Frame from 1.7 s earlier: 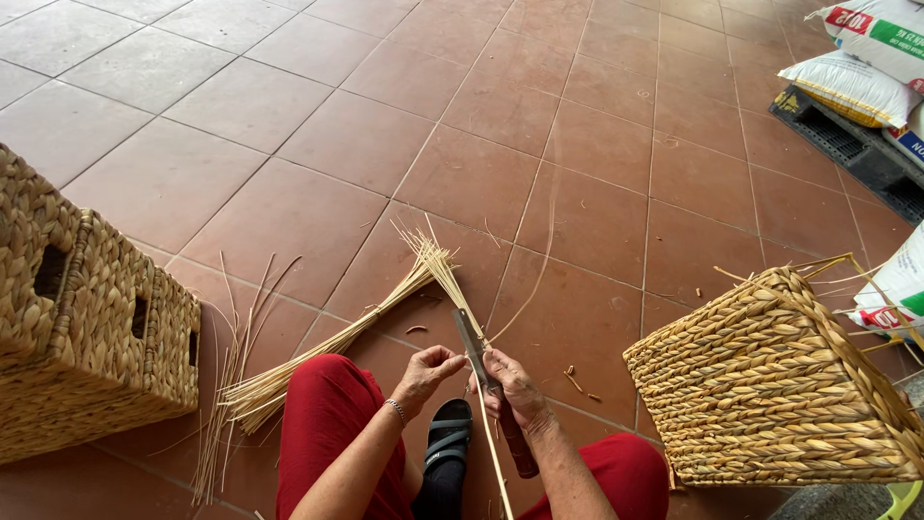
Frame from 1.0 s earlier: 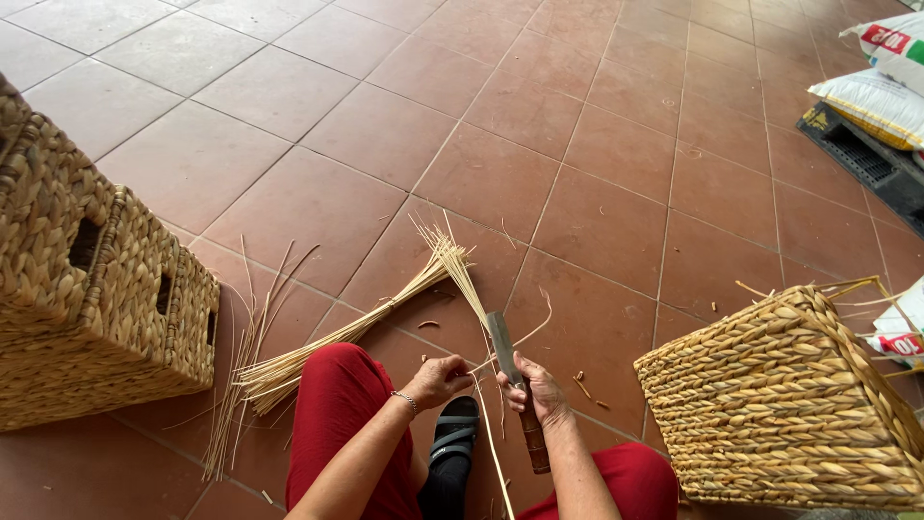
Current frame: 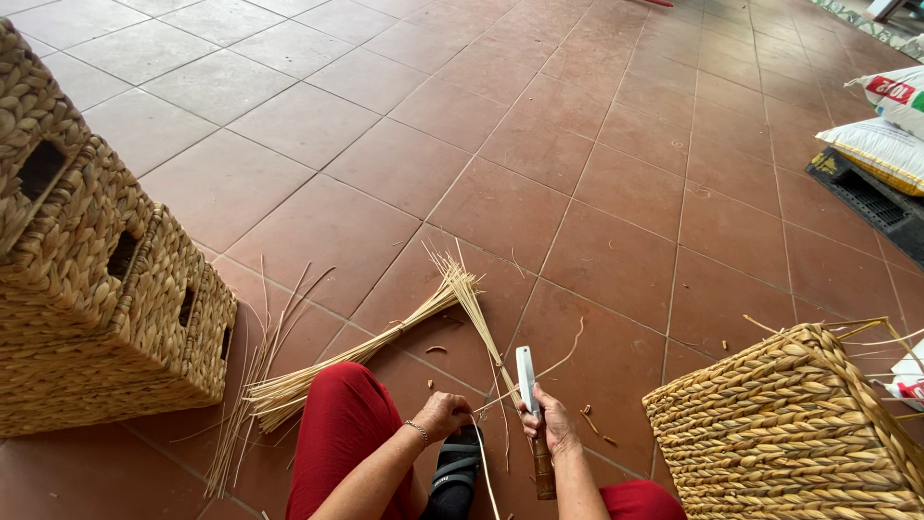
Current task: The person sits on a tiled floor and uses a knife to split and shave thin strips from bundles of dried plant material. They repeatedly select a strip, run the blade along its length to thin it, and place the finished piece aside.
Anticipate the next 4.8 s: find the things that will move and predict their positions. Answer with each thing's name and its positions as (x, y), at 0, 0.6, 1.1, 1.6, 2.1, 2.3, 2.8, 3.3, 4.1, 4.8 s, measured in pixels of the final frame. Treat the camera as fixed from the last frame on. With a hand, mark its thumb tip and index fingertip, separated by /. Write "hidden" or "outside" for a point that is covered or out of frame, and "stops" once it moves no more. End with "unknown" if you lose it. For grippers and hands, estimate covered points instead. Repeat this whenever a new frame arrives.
wooden-handled knife: (536, 422) (516, 438) (505, 457) (504, 481) (520, 467) (537, 475) (544, 455) (555, 435) (567, 463) (559, 459)
slimmer tied bundle of dried strips: (488, 341) (488, 341) (488, 341) (488, 341) (488, 341) (488, 341) (512, 329) (519, 323) (492, 347) (511, 349)
thin pale plant strip: (491, 404) (536, 365) (557, 341) (544, 342) (458, 298) (447, 329) (435, 356) (431, 364) stops
left hand: (480, 414)/(481, 410) (482, 407)/(484, 409) (476, 399)/(469, 375) (502, 395)/(503, 396) (462, 310)/(463, 312) (458, 360)/(459, 362) (468, 417)/(475, 425) (464, 427)/(459, 442) (488, 353)/(490, 355) (497, 360)/(495, 363)
right hand: (534, 368)/(511, 375) (519, 396)/(502, 404) (499, 414)/(487, 428) (488, 426)/(470, 437) (491, 431)/(498, 437) (513, 424)/(514, 432) (515, 419)/(524, 409) (533, 415)/(538, 413) (533, 447)/(542, 434) (532, 441)/(534, 439)

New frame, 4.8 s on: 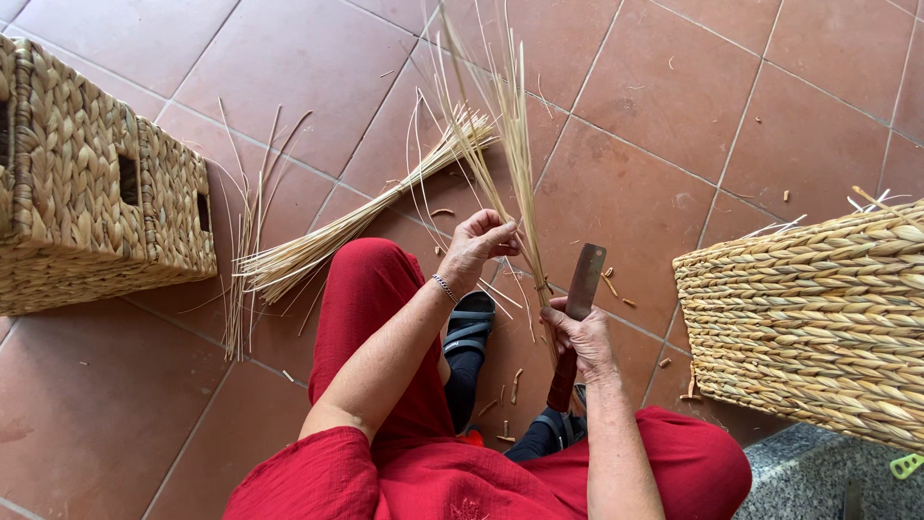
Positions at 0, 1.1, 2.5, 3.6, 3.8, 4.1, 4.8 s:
wooden-handled knife: (575, 326) (577, 313) (590, 309) (580, 314) (582, 313) (592, 319) (599, 274)
slimmer tied bundle of dried strips: (528, 231) (526, 248) (525, 245) (522, 259) (519, 256) (525, 256) (568, 234)
thin pale plant strip: hidden hidden hidden hidden hidden (444, 213) (464, 158)
left hand: (511, 224)/(508, 227) (524, 240)/(527, 232) (454, 179)/(463, 174) (473, 204)/(478, 207) (465, 197)/(469, 196) (394, 157)/(393, 163) (282, 178)/(284, 180)
right hand: (547, 309)/(549, 305) (549, 289)/(555, 283) (561, 288)/(569, 285) (544, 299)/(559, 285) (546, 299)/(560, 288) (554, 302)/(569, 298) (597, 254)/(612, 247)

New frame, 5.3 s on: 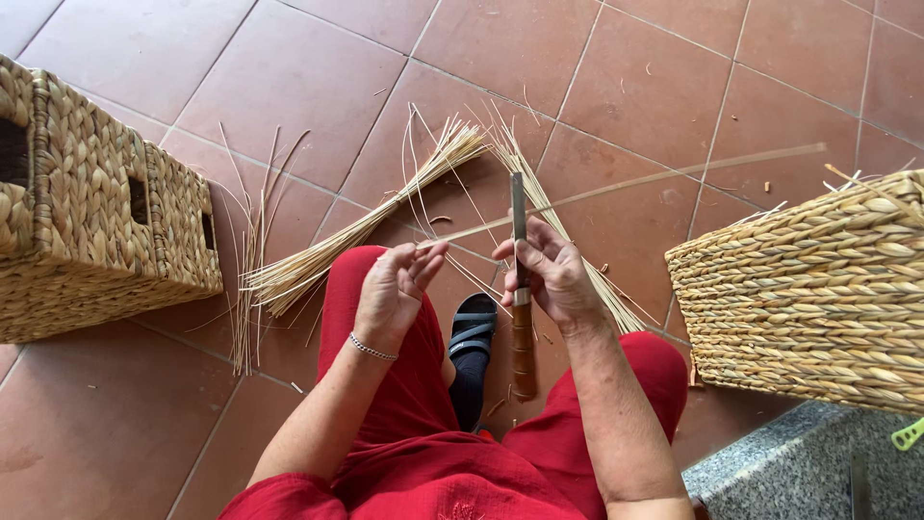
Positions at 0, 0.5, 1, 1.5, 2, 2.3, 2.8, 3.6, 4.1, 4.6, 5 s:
wooden-handled knife: (521, 286) (529, 288) (514, 305) (531, 286) (547, 280) (531, 286) (499, 310) (495, 318) (524, 301) (473, 334) (523, 289)
thin pale plant strip: (614, 188) (594, 145) (569, 179) (543, 200) (503, 242) (490, 246) (432, 284) (407, 296) (399, 300) (411, 296) (491, 245)
left hand: (408, 248)/(411, 252) (447, 285)/(453, 286) (427, 299)/(431, 306) (389, 333)/(393, 339) (343, 369)/(348, 372) (336, 350)/(328, 316) (442, 285)/(436, 282) (426, 289)/(421, 286) (419, 300)/(411, 296) (414, 296)/(415, 293) (344, 327)/(355, 324)
right hand: (523, 244)/(512, 224) (511, 246)/(504, 224) (490, 271)/(487, 260) (514, 247)/(514, 235) (535, 241)/(535, 226) (517, 248)/(519, 231) (491, 269)/(491, 255) (487, 281)/(483, 259) (518, 263)/(518, 250) (467, 301)/(456, 270) (522, 252)/(515, 232)

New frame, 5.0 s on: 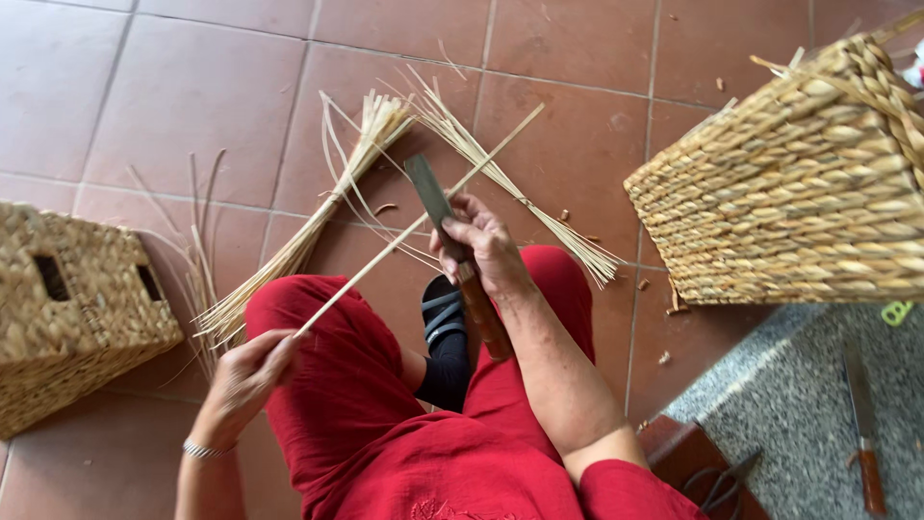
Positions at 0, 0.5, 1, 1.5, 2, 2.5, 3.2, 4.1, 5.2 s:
wooden-handled knife: (459, 260) (408, 310) (419, 302) (422, 297) (420, 299) (434, 281) (447, 272) (446, 268) (461, 279)
thin pale plant strip: (420, 221) (429, 153) (449, 140) (455, 144) (439, 159) (437, 194) (440, 203) (373, 275) (260, 317)
left hand: (294, 343)/(307, 337) (339, 312)/(347, 306) (363, 292)/(372, 285) (363, 307)/(368, 311) (355, 322)/(362, 329) (321, 354)/(330, 356) (344, 359)/(350, 363) (282, 335)/(248, 304) (340, 268)/(335, 262)
right hand: (447, 222)/(437, 202) (383, 286)/(366, 267) (393, 278)/(381, 263) (397, 273)/(393, 262) (399, 271)/(396, 263) (412, 248)/(409, 240) (426, 240)/(427, 232) (426, 232)/(431, 223) (453, 225)/(422, 195)

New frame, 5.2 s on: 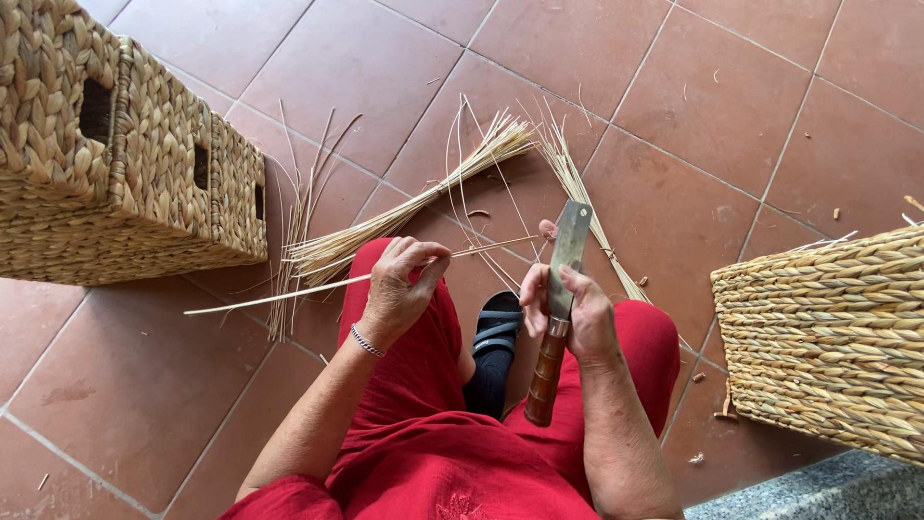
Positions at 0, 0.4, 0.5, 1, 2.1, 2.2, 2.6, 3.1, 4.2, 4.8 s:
wooden-handled knife: (557, 313) (543, 325) (532, 331) (560, 351) (561, 363) (561, 365) (557, 364) (563, 361) (540, 324) (537, 325)
thin pale plant strip: (368, 277) (381, 275) (373, 275) (387, 256) (396, 246) (399, 247) (406, 246) (389, 259) (450, 260) (461, 257)
left hand: (447, 261)/(445, 254) (470, 265)/(469, 249) (488, 267)/(486, 251) (510, 295)/(512, 280) (511, 310)/(515, 296) (510, 310)/(514, 297) (513, 316)/(514, 302) (498, 312)/(497, 294) (503, 279)/(503, 268) (487, 265)/(491, 252)
right hand: (574, 262)/(547, 225) (554, 269)/(517, 240) (547, 272)/(509, 246) (576, 312)/(529, 280) (576, 333)/(526, 318) (574, 336)/(526, 313) (569, 339)/(531, 319) (580, 330)/(524, 297) (564, 292)/(507, 262) (555, 273)/(504, 248)

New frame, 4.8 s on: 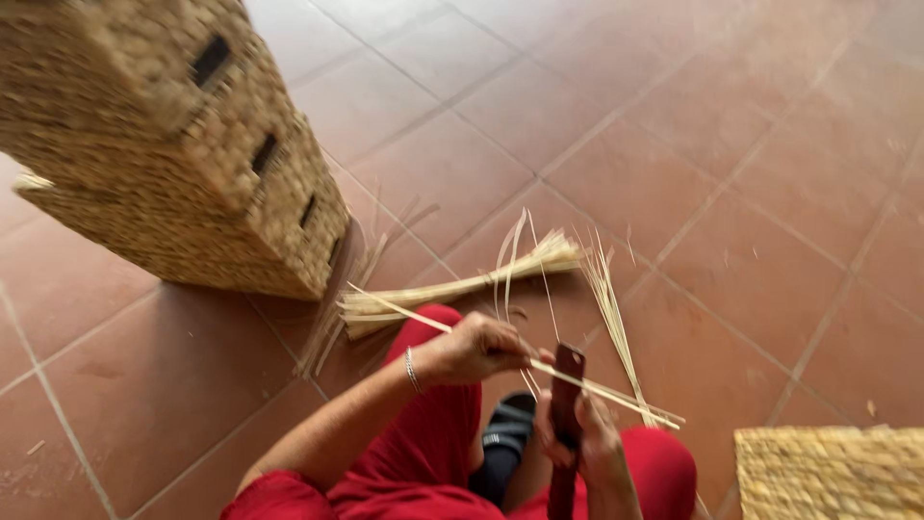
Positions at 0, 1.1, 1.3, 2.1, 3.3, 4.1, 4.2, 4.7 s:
wooden-handled knife: (564, 438) (596, 397) (630, 383) (714, 395) (606, 418) (664, 415) (621, 422) (659, 416)
thin pale plant strip: (508, 354) (630, 267) (628, 313) (530, 310) (591, 353) (547, 322) (575, 321) (597, 353)
left hand: (529, 368)/(535, 357) (530, 377)/(539, 386) (510, 399)/(517, 408) (439, 409)/(445, 411) (451, 409)/(460, 412) (437, 391)/(445, 399) (452, 392)/(457, 402) (450, 410)/(453, 420)
right hand: (592, 393)/(547, 357) (568, 373)/(608, 336) (603, 358)/(647, 326) (753, 356)/(746, 341) (604, 370)/(597, 360) (689, 373)/(677, 353) (638, 374)/(631, 348) (684, 373)/(688, 347)

